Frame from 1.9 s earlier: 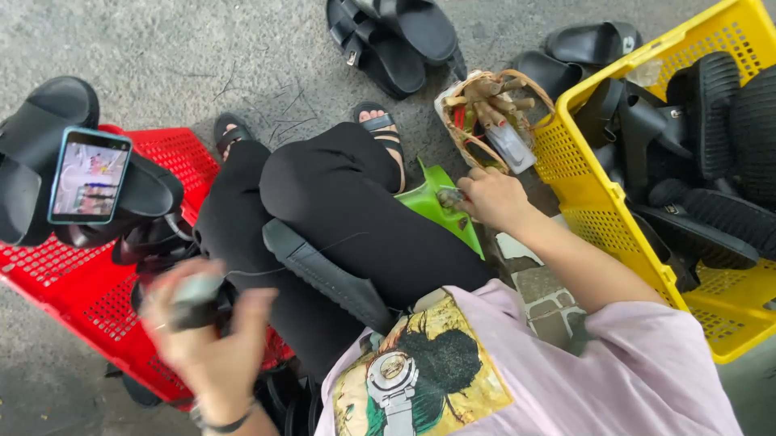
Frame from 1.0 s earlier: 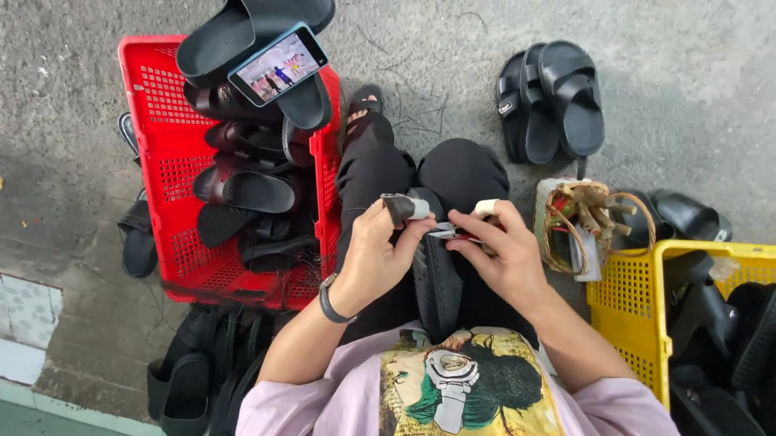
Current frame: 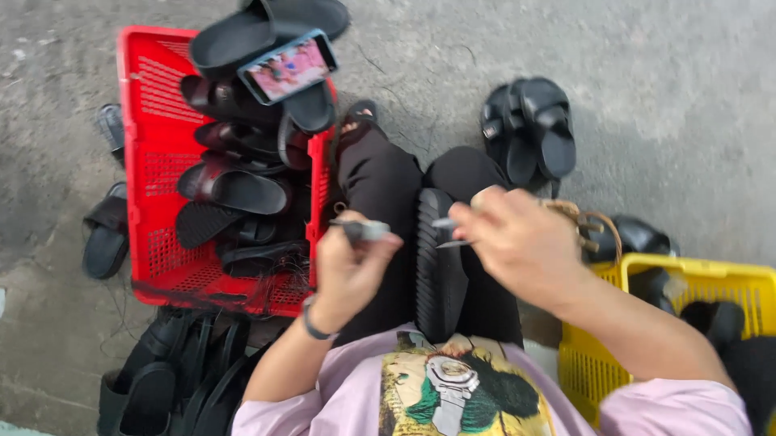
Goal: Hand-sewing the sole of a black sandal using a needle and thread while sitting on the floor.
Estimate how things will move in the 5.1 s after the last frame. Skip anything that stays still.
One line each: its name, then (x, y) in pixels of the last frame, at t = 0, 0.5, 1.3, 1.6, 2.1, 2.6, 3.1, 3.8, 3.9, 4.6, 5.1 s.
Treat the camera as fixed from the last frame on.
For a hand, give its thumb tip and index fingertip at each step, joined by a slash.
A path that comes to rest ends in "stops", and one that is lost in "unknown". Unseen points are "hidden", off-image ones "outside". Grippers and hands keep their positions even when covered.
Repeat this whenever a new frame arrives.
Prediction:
black sandal: (439, 264) (439, 264) (459, 276) (453, 243) (439, 248) stops
red-handled thread snips: (453, 233) (530, 283) (531, 291) stops
wooden-handled sewing awl: hidden hidden (544, 250) (523, 270) (491, 299) (478, 323) (448, 314) (467, 358) (465, 354) (459, 326) (485, 317)
black sewing thread: hidden hidden hidden (356, 312) (356, 312) (356, 312) hidden hidden hidden (401, 326) outside
left hand: (395, 237)/(377, 235) (418, 216)/(410, 190) (492, 297)/(481, 250) (430, 371)/(475, 363) (437, 342)/(425, 280) (440, 337)/(430, 278) (438, 337)/(427, 275) outside/(415, 433) outside (412, 337)/(407, 288) (317, 236)/(309, 235)
right hand: (481, 221)/(469, 206) (528, 295)/(530, 284) (552, 260)/(544, 237) (480, 252)/(490, 219) (471, 301)/(484, 273) (475, 333)/(447, 313) (448, 328)/(435, 307) (487, 349)/(482, 356) (457, 345)/(454, 352) (460, 333)/(451, 319) outside

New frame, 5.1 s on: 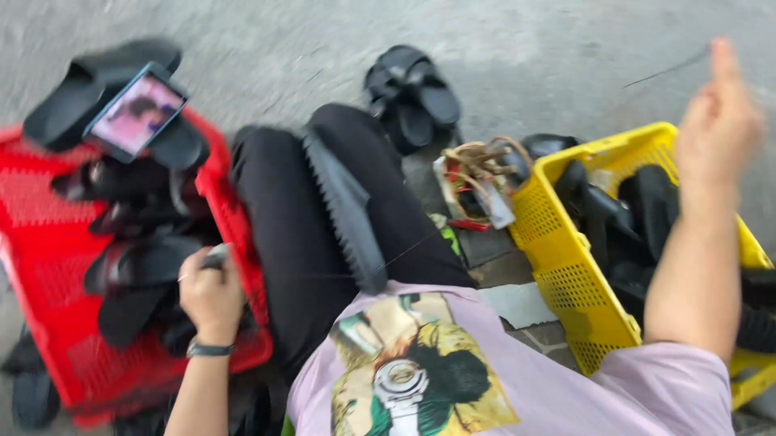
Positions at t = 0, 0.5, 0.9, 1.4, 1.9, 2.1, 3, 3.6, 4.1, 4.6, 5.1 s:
black sandal: (346, 212) (346, 212) (346, 212) (337, 199) (324, 193) (325, 198) (342, 197) (341, 221) (340, 223) (352, 212) (348, 214)
wooden-handled sewing awl: (412, 251) (432, 234) (397, 254) (400, 258) (407, 266) (427, 281) (389, 260) (384, 287) (387, 294) (404, 292) (422, 289)
black sewing thread: (667, 68) (390, 259) (261, 251) (274, 258) (268, 260) (378, 249) (382, 217) (340, 304) (272, 329) (392, 276) (290, 305)
left hand: (224, 253)/(218, 257) outside (314, 280)/(308, 249) (365, 281)/(335, 239) (394, 273)/(352, 229) (295, 248)/(291, 224) (369, 279)/(339, 241) (365, 328)/(350, 324) (351, 321)/(363, 312) (388, 296)/(369, 280) (383, 299)/(373, 299)
right hand: (712, 101)/(719, 45) (444, 247)/(434, 233) (398, 260)/(364, 260) (408, 264)/(370, 260) (415, 273)/(387, 240) (434, 290)/(407, 270) (398, 271)/(370, 264) (388, 297)/(383, 287) (392, 300)/(380, 286) (448, 269)/(404, 265) (409, 302)/(403, 296)

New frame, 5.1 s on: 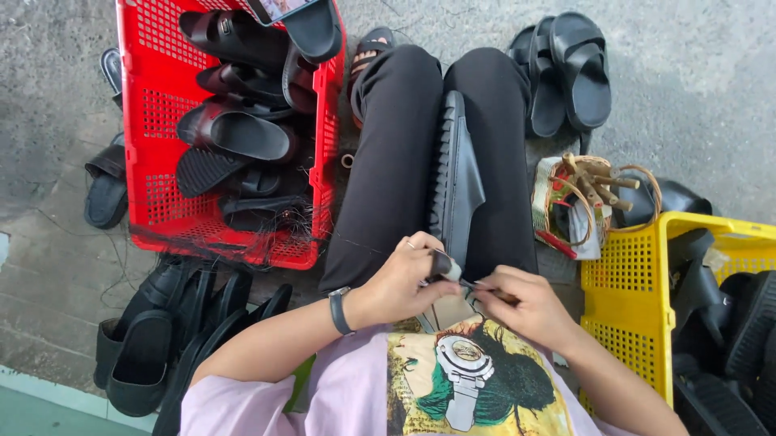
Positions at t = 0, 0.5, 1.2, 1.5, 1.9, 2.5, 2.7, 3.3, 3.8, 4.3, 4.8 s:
black sandal: (456, 182) (454, 184) (454, 184) (454, 184) (453, 181) (453, 176) (450, 179) (454, 175) (454, 188) (450, 160) (454, 177)
wooden-handled sewing awl: (497, 293) (496, 295) (494, 297) (489, 281) (482, 261) (462, 256) (461, 262) (502, 281) (497, 272) (492, 263) (485, 253)
black sewing thread: (364, 245) (355, 253) (366, 214) (420, 214) (420, 229) (421, 249) (421, 255) (361, 245) (489, 268) (428, 210) (361, 176)
left hand: (459, 286)/(448, 280) (466, 310)/(456, 294) (433, 226)/(437, 258) (403, 149)/(416, 178) (439, 269)/(438, 213) (449, 265)/(437, 215) (438, 286)/(407, 281) (448, 265)/(431, 284) (439, 284)/(403, 262) (422, 138)/(450, 158) (443, 264)/(440, 207)
right hand: (477, 298)/(474, 290) (520, 335)/(512, 321) (487, 298)/(474, 293) (467, 276)/(457, 259) (476, 283)/(456, 254) (466, 271)/(455, 252) (457, 272)/(459, 257) (505, 302)/(481, 286) (629, 258)/(615, 248) (472, 265)/(460, 260) (475, 284)/(461, 245)

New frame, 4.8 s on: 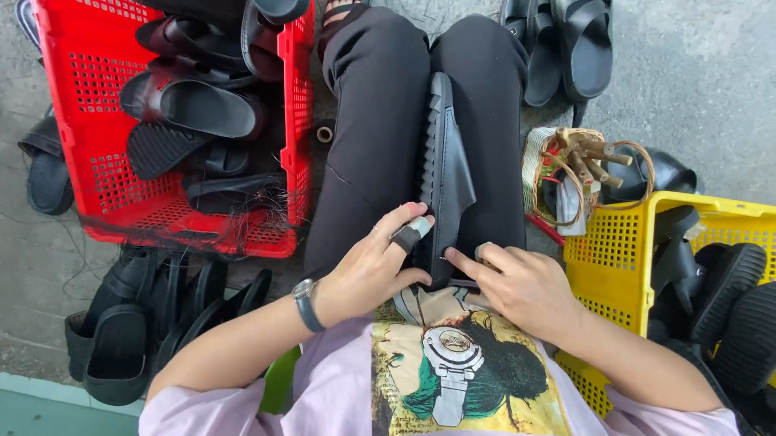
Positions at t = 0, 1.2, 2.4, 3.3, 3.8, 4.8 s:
black sandal: (445, 179) (444, 175) (442, 174) (443, 165) (445, 180) (445, 162)
wooden-handled sewing awl: (478, 260) (476, 282) (478, 250) (513, 263) (507, 268) (495, 279)
black sewing thread: (339, 179) (343, 241) (338, 185) (337, 240) (483, 262) (343, 216)
left hand: (433, 275)/(430, 217) (432, 291)/(409, 297) (431, 265)/(425, 219) (450, 261)/(463, 244) (436, 280)/(423, 230) (419, 218)/(437, 240)
right hand: (466, 292)/(452, 253) (487, 293)/(469, 281) (475, 269)/(455, 245) (514, 287)/(486, 269) (603, 249)/(598, 234) (479, 277)/(467, 274)

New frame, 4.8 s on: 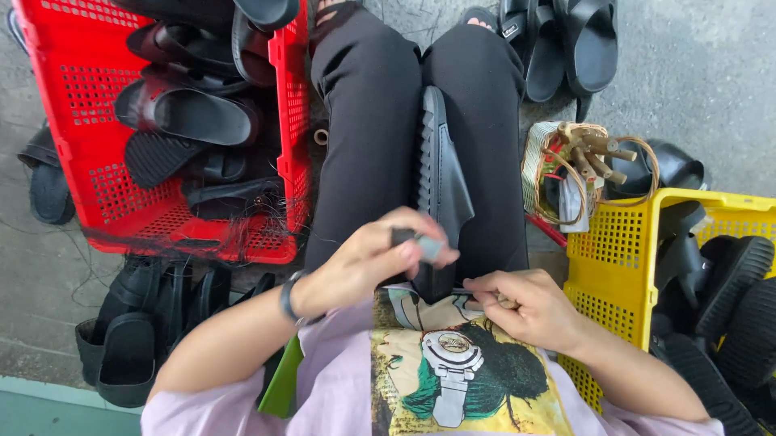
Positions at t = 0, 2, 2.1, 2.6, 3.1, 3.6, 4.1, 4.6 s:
wooden-handled sewing awl: (495, 298) hidden hidden hidden (483, 272) (478, 254) (448, 260) (459, 261)
black sewing thread: (339, 242) (330, 259) (336, 257) (481, 264) (415, 203) (337, 179) (381, 222) (418, 259)
left hand: (415, 246)/(434, 265) (439, 297)/(407, 290) (440, 291)/(410, 288) (438, 287)/(403, 248) (410, 109)/(438, 152) (427, 262)/(427, 197) (431, 285)/(423, 227) (415, 262)/(416, 250)
right hand: (478, 295)/(466, 292) (675, 261)/(696, 252) (594, 266)/(591, 266) (477, 289)/(457, 263) (463, 267)/(448, 264) (479, 265)/(449, 245) (452, 280)/(450, 271) (460, 277)/(447, 254)

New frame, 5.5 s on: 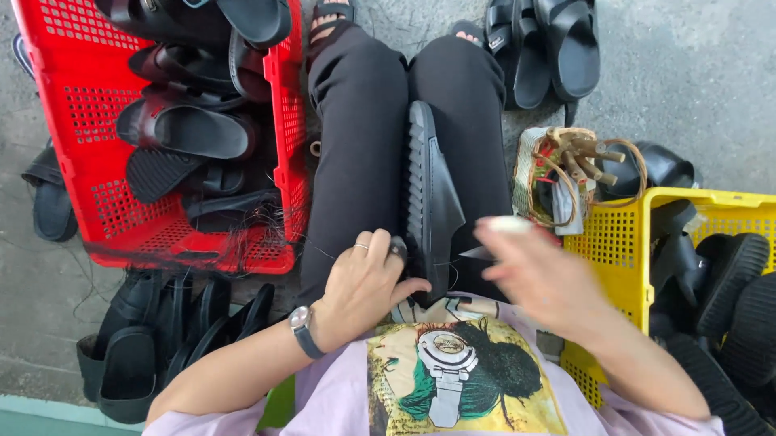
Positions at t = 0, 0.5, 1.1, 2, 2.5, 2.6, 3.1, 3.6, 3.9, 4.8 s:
wooden-handled sewing awl: (485, 254) (459, 272) (467, 251) (458, 247) (472, 262) (464, 258) (449, 254) (478, 257) (479, 254) (481, 245)
black sewing thread: (451, 269) (401, 211) (407, 226) (415, 246) (413, 247) (413, 247) (411, 248) (336, 250) (472, 244) (390, 225)
left hand: (428, 282)/(388, 274) (390, 144)/(393, 177) (428, 268)/(419, 208) (419, 271)/(417, 241) (420, 287)/(416, 223) (429, 284)/(421, 215) (411, 266)/(412, 255) (429, 277)/(417, 289) (433, 285)/(421, 253) (318, 141)/(307, 130)
right hand: (507, 258)/(513, 229) (457, 265)/(446, 251) (468, 263)/(440, 242) (457, 264)/(442, 244) (483, 285)/(442, 247) (459, 295)/(439, 245) (451, 265)/(440, 241) (479, 280)/(464, 264) (657, 202)/(650, 193) (475, 254)/(444, 235)

